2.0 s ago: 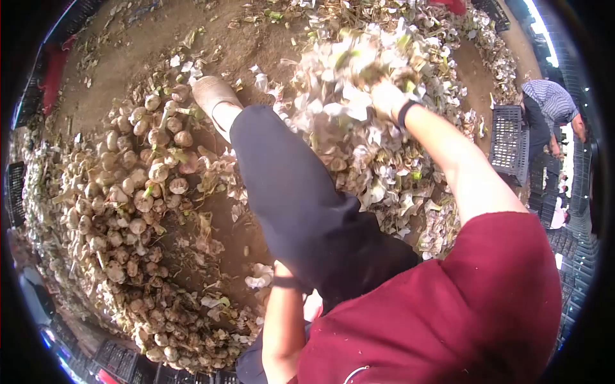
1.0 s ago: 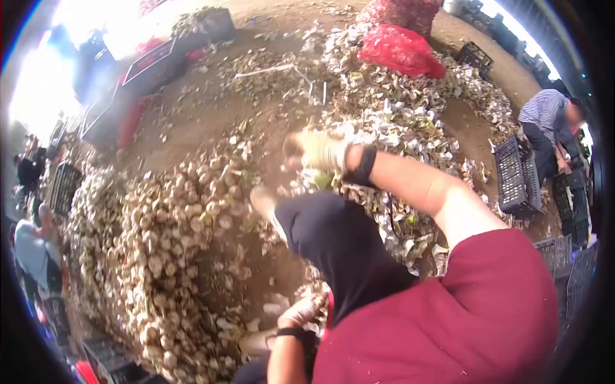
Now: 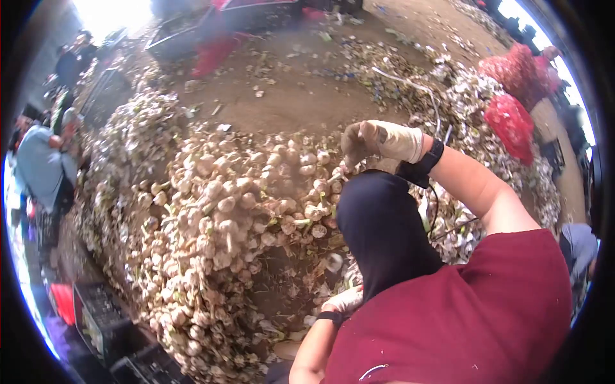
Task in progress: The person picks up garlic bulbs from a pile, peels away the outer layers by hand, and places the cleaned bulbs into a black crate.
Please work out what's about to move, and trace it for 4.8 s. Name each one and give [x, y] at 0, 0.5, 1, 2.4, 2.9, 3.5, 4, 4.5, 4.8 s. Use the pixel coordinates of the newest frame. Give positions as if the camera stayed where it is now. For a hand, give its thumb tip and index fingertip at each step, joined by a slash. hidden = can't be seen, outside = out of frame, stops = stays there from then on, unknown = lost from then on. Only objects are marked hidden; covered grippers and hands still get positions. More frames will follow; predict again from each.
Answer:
garlic bulb with thin green stem: hidden hidden hidden hidden hidden hidden hidden [302, 261] [302, 275]
left hand: [360, 287]/[365, 277] [438, 334]/[433, 313] [464, 350]/[468, 346] [333, 368]/[322, 356] outside/[361, 366] [321, 373]/[348, 312] [307, 271]/[304, 264] [309, 265]/[296, 254] [321, 271]/[287, 262]
right hand: [366, 126]/[347, 155] [476, 311]/[385, 350] [497, 337]/[425, 374] [490, 278]/[410, 274] [416, 349]/[386, 349] [351, 331]/[316, 268] [315, 207]/[307, 216] [300, 223]/[299, 222] [306, 251]/[307, 262]

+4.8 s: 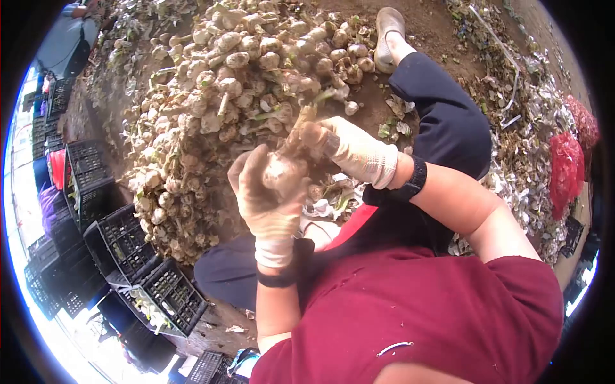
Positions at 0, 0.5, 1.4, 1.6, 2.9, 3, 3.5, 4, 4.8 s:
garlic bulb with thin green stem: [283, 173] [292, 176] [276, 161] [277, 191] [254, 166] [241, 165] [257, 161] [269, 163] [267, 248]
left hand: [312, 178]/[269, 147] [308, 178]/[302, 161] [280, 175]/[264, 155] [266, 187]/[281, 188] [250, 199]/[248, 175] [233, 198]/[239, 177] [225, 195]/[230, 170] [227, 195]/[244, 166] [219, 226]/[244, 231]
right hand: [300, 141]/[300, 157] [315, 148]/[305, 163] [313, 166]/[291, 162] [307, 135]/[295, 130] [291, 156]/[283, 158] [292, 125]/[287, 129] [290, 183]/[288, 160] [304, 182]/[295, 169] [298, 234]/[270, 232]

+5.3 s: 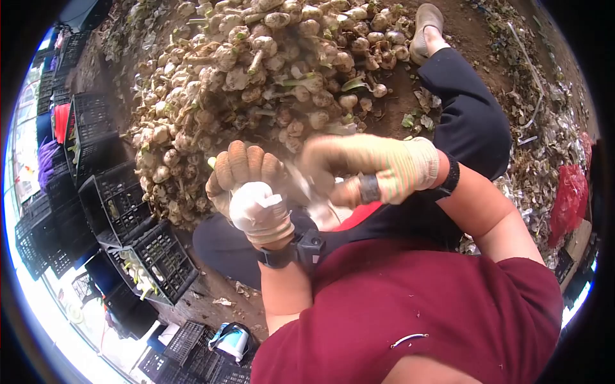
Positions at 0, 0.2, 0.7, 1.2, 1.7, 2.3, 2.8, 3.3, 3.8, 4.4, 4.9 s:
garlic bulb with thin green stem: [252, 204] [264, 203] [240, 188] [120, 280] hidden hidden hidden hidden hidden hidden hidden
large pinkish garlic bulb with green stem: hidden hidden hidden hidden hidden [309, 175] [291, 180] [281, 170] [306, 156] [312, 155] [251, 193]
left hand: [214, 175]/[230, 189] [233, 169]/[245, 181] [210, 181]/[216, 184] [129, 299]/[124, 282] [314, 165]/[319, 159] [330, 180]/[297, 133] [318, 193]/[280, 147] [258, 162]/[268, 129] [270, 144]/[290, 122] [318, 162]/[305, 126] [199, 188]/[203, 145]
right hand: [338, 207]/[322, 191] [296, 193]/[279, 170] [279, 203]/[264, 175] [296, 139]/[280, 133] [321, 119]/[330, 94] [315, 151]/[310, 161] [332, 159]/[305, 164] [335, 161]/[308, 158] [335, 113]/[314, 114] [332, 177]/[334, 149] [350, 225]/[357, 220]

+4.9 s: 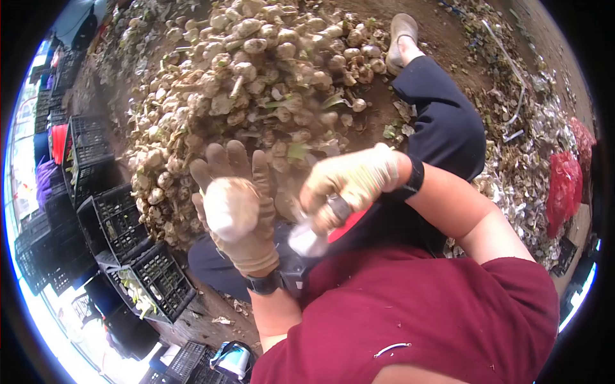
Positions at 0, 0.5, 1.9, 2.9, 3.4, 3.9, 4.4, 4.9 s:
large pinkish garlic bulb with green stem: [231, 206] [277, 200] [228, 178] hidden hidden hidden hidden hidden
garlic bulb with green stem: [245, 72] [245, 72] [245, 72] [245, 72] [279, 145] [275, 172] [270, 169] [266, 158]
left hand: [186, 203]/[188, 165] [267, 205]/[277, 160] [199, 194]/[216, 167] [238, 103]/[212, 91] [291, 136]/[283, 107] [298, 173]/[269, 136] [237, 152]/[256, 118] [238, 151]/[244, 128]
right hand: [320, 231]/[330, 228] [304, 207]/[294, 183] [278, 187]/[273, 164] [295, 147]/[295, 131] [311, 151]/[306, 137] [301, 155]/[279, 159] [302, 141]/[279, 137] [298, 158]/[277, 159]

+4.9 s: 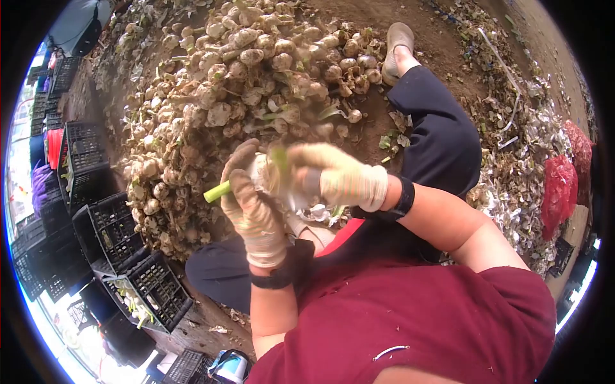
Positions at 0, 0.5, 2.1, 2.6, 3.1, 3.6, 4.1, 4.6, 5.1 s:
garlic bulb with green stem: [263, 174] [264, 180] [238, 215] hidden hidden hidden hidden hidden hidden
garlic bulb with short green stem: hidden hidden hidden hidden hidden [280, 178] [276, 195] [290, 181] [293, 171]
left hand: [237, 169]/[242, 145] [253, 185]/[254, 158] [200, 224]/[212, 206] [212, 162]/[215, 155] [273, 131]/[257, 119] [306, 185]/[279, 159] [301, 200]/[249, 170] [263, 168]/[265, 151] [294, 176]/[287, 166]
right hand: [296, 176]/[276, 177] [285, 203]/[287, 179] [260, 203]/[253, 196] [333, 78]/[315, 81] [325, 105]/[316, 94] [288, 165]/[284, 180] [296, 182]/[283, 178] [310, 172]/[289, 169] [303, 145]/[298, 136]

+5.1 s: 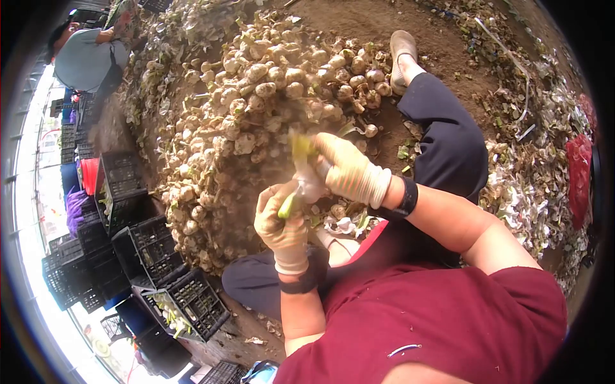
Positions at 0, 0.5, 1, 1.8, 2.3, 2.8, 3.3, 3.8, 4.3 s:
garlic bulb with short green stem: [305, 190] [249, 198] [127, 261] hidden hidden hidden hidden hidden hidden
garlic bulb with long green stem: hidden hidden hidden [289, 205] [297, 209] [289, 207] [306, 206] [268, 212] [283, 204]
left hand: [303, 194]/[298, 186] [236, 210]/[242, 202] [182, 203]/[181, 197] [301, 212]/[280, 190] [324, 211]/[292, 199] [282, 199]/[292, 188] [301, 200]/[295, 195] [234, 214]/[239, 203] [260, 212]/[258, 198]
right hand: [312, 167]/[307, 160] [321, 199]/[300, 185] [339, 232]/[331, 228] [293, 174]/[300, 191] [310, 186]/[312, 200] [308, 176]/[291, 178] [309, 174]/[302, 169] [319, 234]/[307, 227] [294, 197]/[293, 193]

